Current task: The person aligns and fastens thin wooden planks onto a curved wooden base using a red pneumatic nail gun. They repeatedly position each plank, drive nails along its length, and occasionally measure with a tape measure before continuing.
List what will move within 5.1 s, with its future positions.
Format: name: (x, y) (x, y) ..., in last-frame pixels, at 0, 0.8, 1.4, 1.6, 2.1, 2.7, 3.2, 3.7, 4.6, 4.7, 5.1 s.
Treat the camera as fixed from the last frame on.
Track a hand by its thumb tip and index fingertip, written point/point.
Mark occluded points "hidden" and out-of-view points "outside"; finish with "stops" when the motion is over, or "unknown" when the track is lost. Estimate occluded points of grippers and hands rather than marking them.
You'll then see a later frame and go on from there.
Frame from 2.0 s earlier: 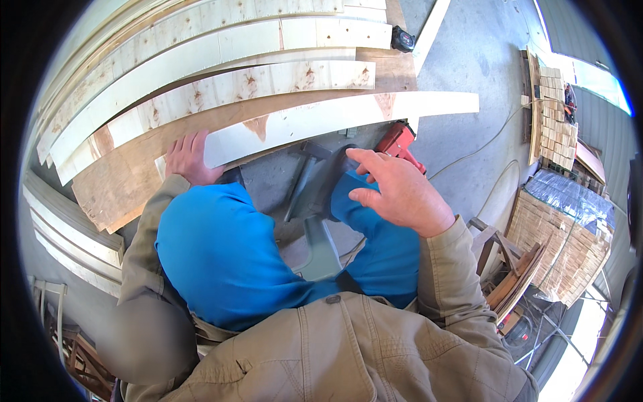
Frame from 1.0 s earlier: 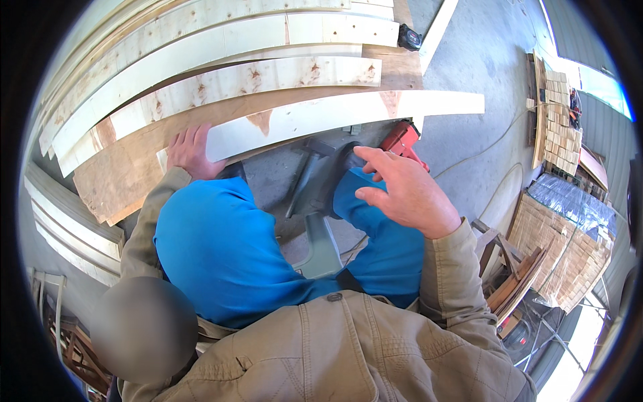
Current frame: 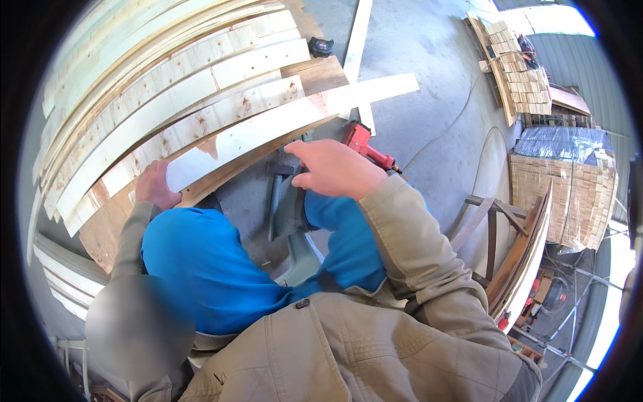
curved bundle of thin wooden planks: (266, 127) (280, 99) (275, 118) (272, 131) (265, 114) (228, 134) (219, 136) (246, 148) (249, 155) (239, 156) (234, 144)
black tape measure with green blade: (320, 46) (320, 46) (320, 46) (320, 46) (320, 46) (320, 46) (320, 46) (320, 46) (330, 46) (340, 44) (341, 116)
left hand: (174, 192)/(169, 165) (161, 184)/(149, 140) (179, 211)/(177, 166) (192, 231)/(187, 189) (156, 228)/(142, 179) (139, 248)/(134, 218) (132, 215)/(125, 192) (158, 212)/(152, 196) (155, 227)/(142, 212) (150, 223)/(138, 210) (150, 211)/(133, 183)
right hand: (298, 182)/(292, 149) (285, 122)/(292, 139) (310, 101)/(304, 116) (308, 113)/(302, 120) (308, 117)/(306, 116) (285, 116)/(278, 110) (256, 128)/(255, 130) (312, 93)/(327, 80) (326, 57)/(334, 39) (332, 54)/(344, 36) (341, 143)/(331, 99)

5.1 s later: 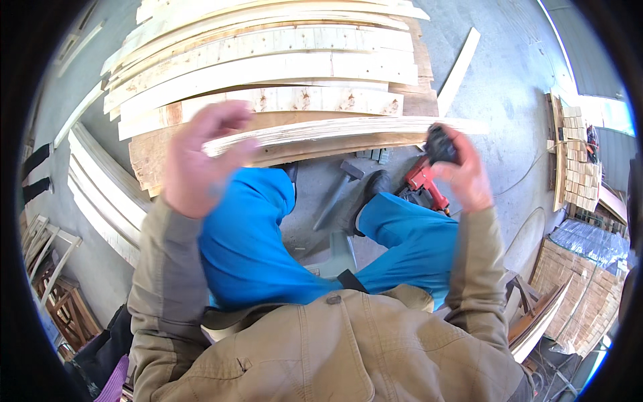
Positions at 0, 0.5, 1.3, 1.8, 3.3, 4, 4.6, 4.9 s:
black tape measure with green blade: (441, 147) (365, 240) (361, 238) (342, 243) (339, 239) (388, 239) (383, 239) (409, 224)
left hand: (250, 148)/(245, 116) (347, 233)/(342, 223) (235, 130)/(240, 128) (262, 126)/(259, 120) (286, 136)/(287, 128) (331, 157)/(328, 146) (332, 160)/(330, 149) (329, 162)/(328, 150)
right hand: (432, 169)/(433, 129) (349, 259)/(355, 206) (350, 217)/(347, 210) (334, 226)/(330, 226) (335, 220)/(330, 220) (383, 220)/(382, 221) (380, 220)/(380, 222) (405, 204)/(406, 207)

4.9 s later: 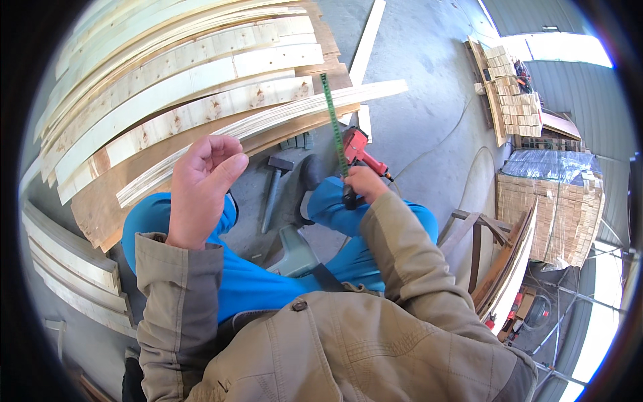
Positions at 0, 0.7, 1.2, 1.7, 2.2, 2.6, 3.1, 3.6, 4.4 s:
black tape measure with green blade: (352, 198) (384, 191) (382, 194) (378, 194) (380, 194) (385, 191) (409, 187) (412, 183) (416, 179)
left hand: (241, 157)/(238, 147) (255, 164)/(251, 151) (260, 165)/(255, 152) (260, 167)/(255, 153) (259, 169)/(253, 156) (261, 182)/(256, 166) (261, 183)/(252, 171) (264, 173)/(252, 169) (256, 184)/(255, 168)
right hand: (342, 181)/(345, 183) (376, 177)/(382, 179) (373, 178)/(378, 182) (372, 179)/(375, 180) (378, 175)/(381, 176) (384, 175)/(383, 175) (411, 173)/(412, 173) (413, 168)/(415, 168) (420, 164)/(418, 164)

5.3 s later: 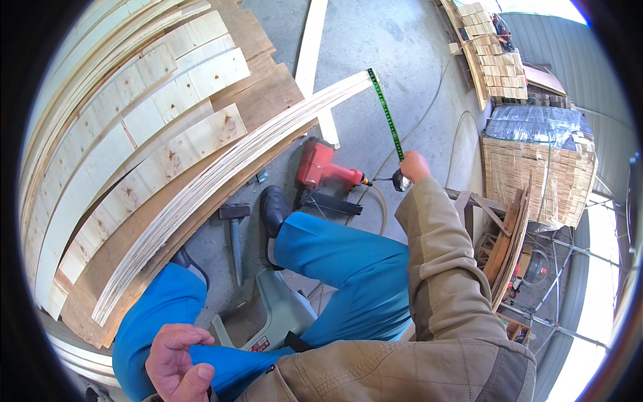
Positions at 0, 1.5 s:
black tape measure with green blade: (401, 180) (368, 215)
left hand: (206, 366)/(194, 330) (227, 391)/(210, 357)
right hand: (405, 162)/(402, 161) (358, 200)/(357, 199)

